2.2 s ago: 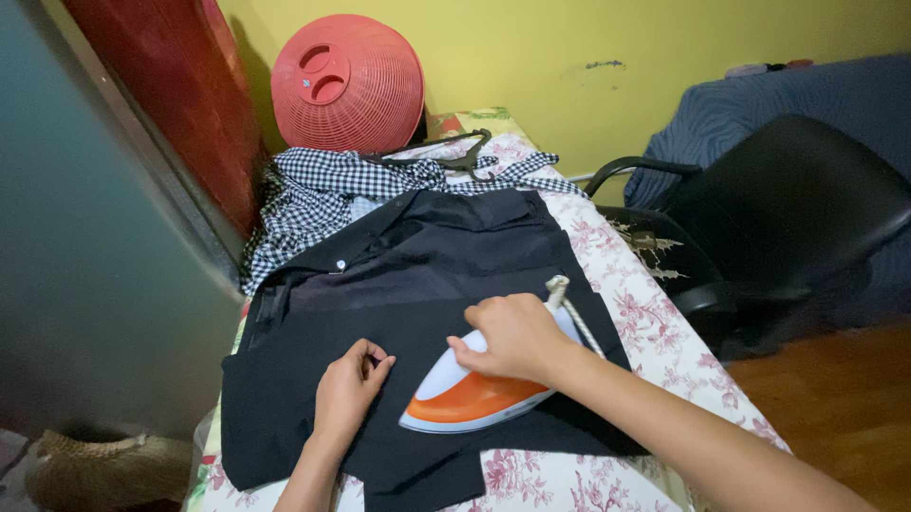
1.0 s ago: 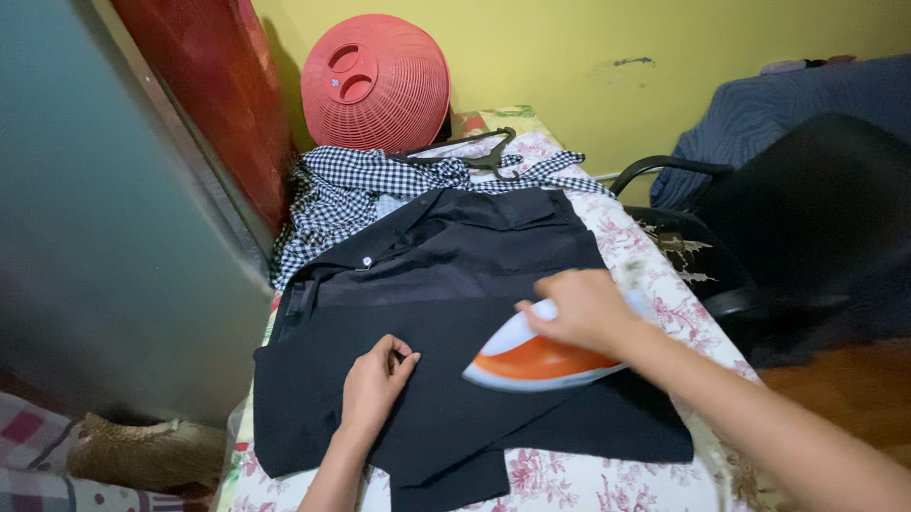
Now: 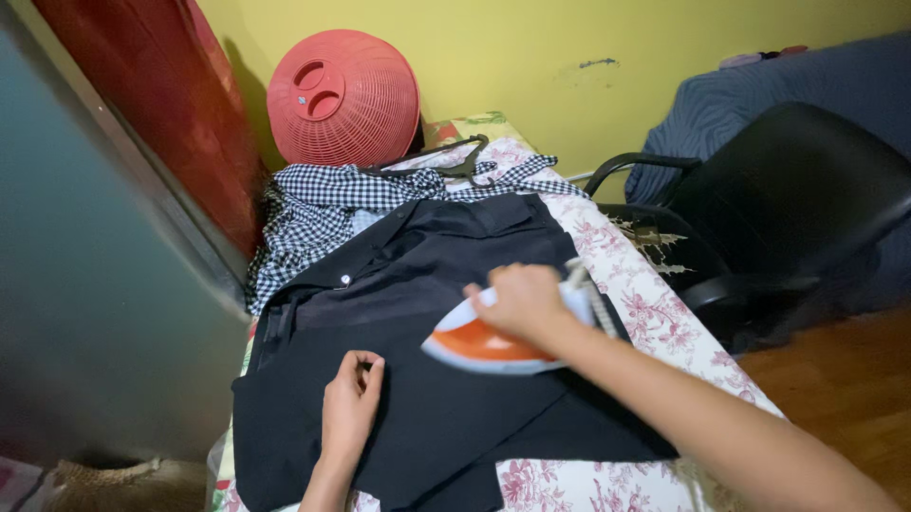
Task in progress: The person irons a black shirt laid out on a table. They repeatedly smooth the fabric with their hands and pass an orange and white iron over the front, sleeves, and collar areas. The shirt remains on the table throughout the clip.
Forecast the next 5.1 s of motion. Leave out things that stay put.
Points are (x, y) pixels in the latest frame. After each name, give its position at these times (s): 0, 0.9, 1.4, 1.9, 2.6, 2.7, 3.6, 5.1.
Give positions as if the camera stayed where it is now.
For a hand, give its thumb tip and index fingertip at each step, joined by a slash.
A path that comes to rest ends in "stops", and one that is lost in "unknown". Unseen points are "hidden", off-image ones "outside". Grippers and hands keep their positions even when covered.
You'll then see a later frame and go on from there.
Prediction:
orange and white iron: (507, 331) (598, 324) (571, 361) (476, 369) (473, 399) (464, 394) (441, 426) (501, 395)
left hand: (379, 363)/(376, 367) (394, 371)/(379, 371) (401, 378)/(382, 370) (387, 379)/(377, 369) (388, 375)/(372, 366) (382, 371)/(367, 366) (348, 398)/(323, 421) (458, 370)/(456, 390)
right hand: (469, 292)/(503, 293) (548, 279)/(600, 284) (527, 357)/(568, 328) (424, 365)/(468, 329) (425, 408)/(467, 359) (409, 399)/(455, 354) (378, 429)/(431, 385) (449, 345)/(481, 348)

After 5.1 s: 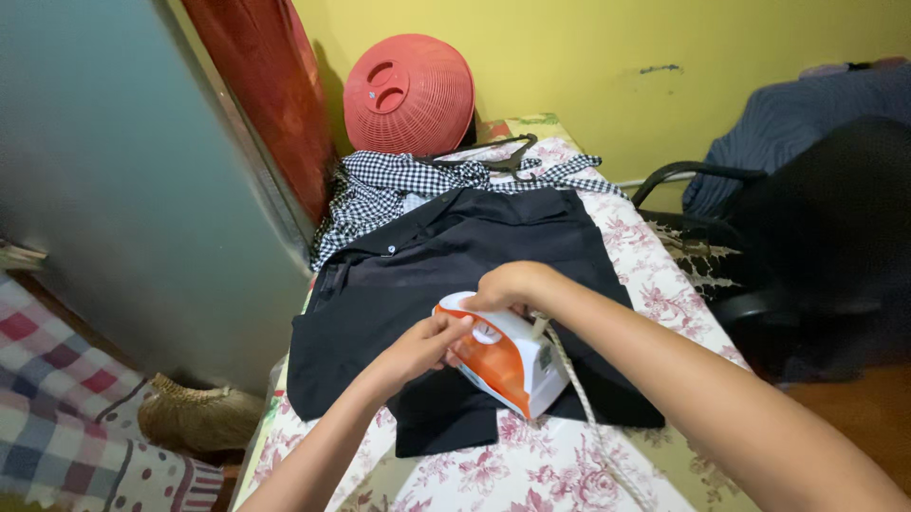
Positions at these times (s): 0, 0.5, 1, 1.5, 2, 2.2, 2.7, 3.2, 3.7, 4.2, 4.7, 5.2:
orange and white iron: (501, 353) (502, 358) (479, 372) (483, 362) (498, 343) (488, 367) (543, 338) (536, 361) (562, 330) (556, 367) (571, 337) (481, 378)
left hand: (462, 321)/(461, 340) (467, 320)/(466, 331) (463, 291)/(439, 326) (512, 308)/(500, 332) (522, 293)/(515, 310) (507, 303)/(506, 343) (562, 281)/(557, 314) (550, 294)/(550, 340) (583, 272)/(581, 306) (580, 309)/(578, 339) (595, 277)/(597, 300) (498, 318)/(497, 351)
right hand: (463, 305)/(492, 314) (498, 305)/(514, 330) (532, 308)/(537, 318) (589, 287)/(605, 288) (592, 286)/(605, 294) (592, 285)/(606, 294) (599, 283)/(613, 291) (599, 282)/(612, 290) (603, 282)/(612, 287) (612, 280)/(612, 278) (613, 282)/(612, 277) (608, 274)/(614, 278)

